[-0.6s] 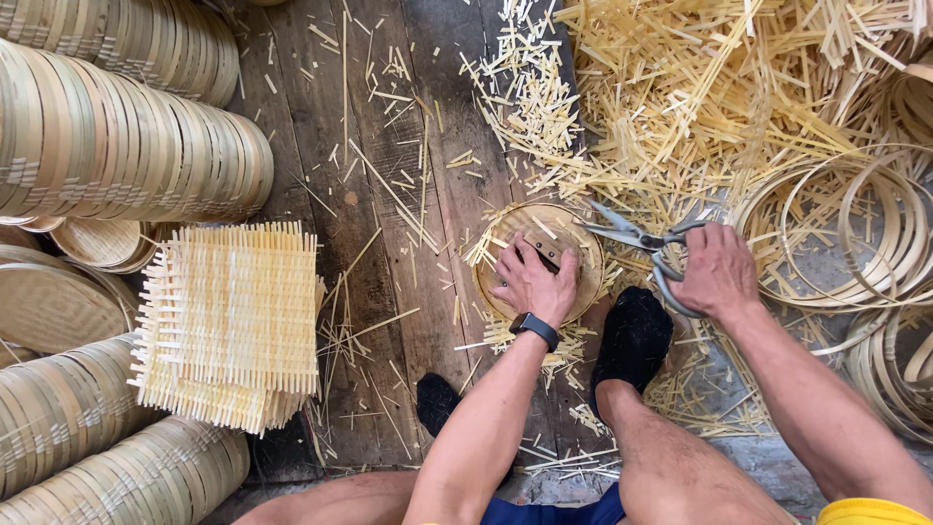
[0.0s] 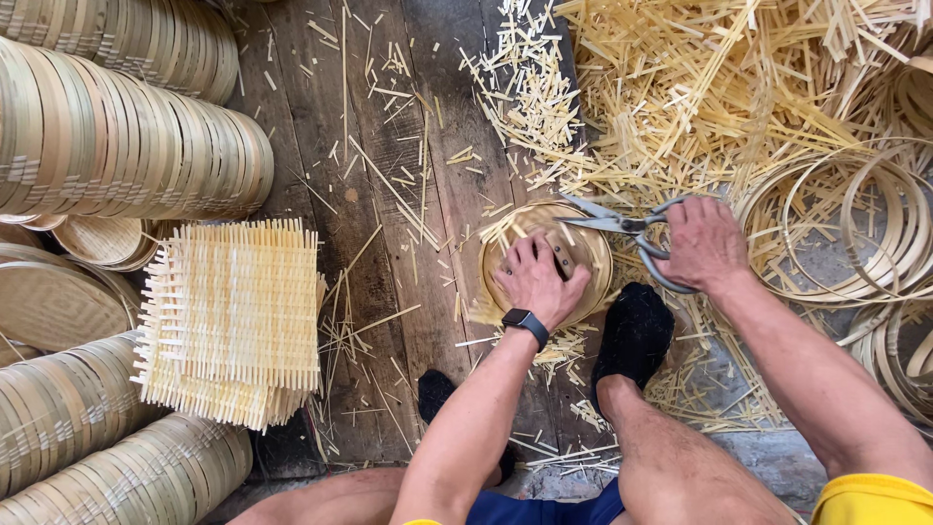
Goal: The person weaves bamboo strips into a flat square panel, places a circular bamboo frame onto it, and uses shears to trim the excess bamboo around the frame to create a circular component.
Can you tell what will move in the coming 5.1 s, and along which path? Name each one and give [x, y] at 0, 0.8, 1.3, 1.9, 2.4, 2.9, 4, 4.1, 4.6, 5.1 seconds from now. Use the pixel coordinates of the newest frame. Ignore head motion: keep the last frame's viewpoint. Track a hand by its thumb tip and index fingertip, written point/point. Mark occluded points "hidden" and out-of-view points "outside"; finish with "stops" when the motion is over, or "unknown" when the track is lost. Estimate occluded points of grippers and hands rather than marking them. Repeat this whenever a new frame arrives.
metal shears: [633, 226] [620, 228] [627, 227] [602, 221] [602, 219] [602, 222] [663, 183] stops
round woven bamboo tray: [545, 265] [535, 267] [526, 264] [537, 264] [540, 267] [538, 271] [556, 282] [551, 282] [549, 277] [548, 259]
wooden disc mold with handle: [548, 262] [540, 264] [528, 261] [541, 262] [544, 265] [541, 269] [551, 287] [546, 286] [547, 278] [546, 256]
left hand: [582, 272]/[542, 235] [564, 286]/[521, 222] [564, 272]/[499, 222] [552, 297]/[539, 221] [578, 276]/[536, 224] [569, 302]/[562, 241] [554, 212]/[542, 207] [515, 206]/[506, 205] [498, 263]/[485, 261] [509, 289]/[518, 290]
right hand: [643, 249]/[680, 219] [658, 228]/[673, 230] [644, 239]/[670, 224] [620, 238]/[651, 211] [632, 236]/[651, 217] [630, 234]/[647, 215] [601, 255]/[609, 252] [603, 259]/[616, 256] [604, 270]/[612, 263] [596, 278]/[594, 287]

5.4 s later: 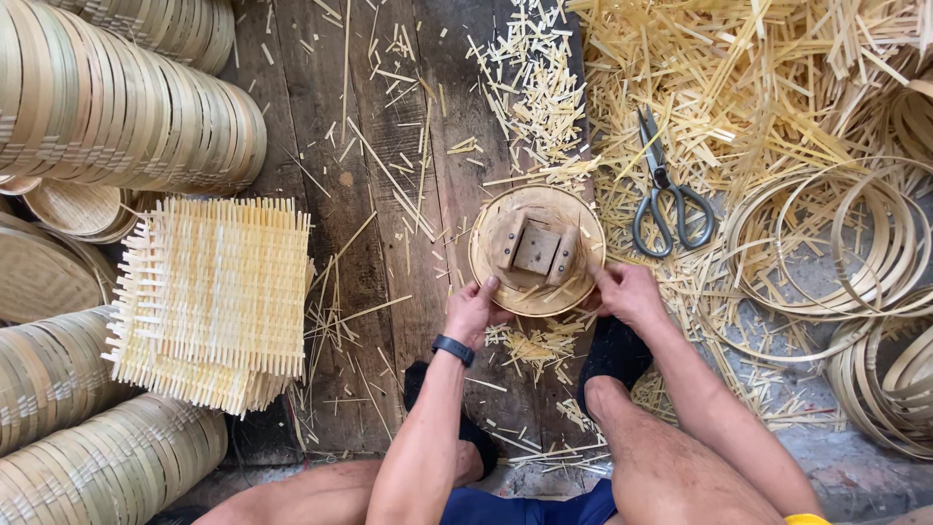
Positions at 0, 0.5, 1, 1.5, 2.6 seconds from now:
round woven bamboo tray: [536, 251] [565, 225] [490, 277] outside hidden
wooden disc mold with handle: [536, 248] [574, 248] [615, 251] [604, 263] [526, 245]
square woven bamboo panel: [222, 286] [222, 286] [222, 286] [222, 286] [307, 262]
left hand: [494, 277]/[500, 281] [529, 250]/[531, 225] [439, 270]/[435, 269] [520, 228]/[519, 233] [383, 268]/[388, 242]
right hand: [588, 269]/[594, 281] [578, 252]/[565, 241] [652, 256]/[620, 237] [640, 273]/[614, 244] [611, 237]/[599, 238]

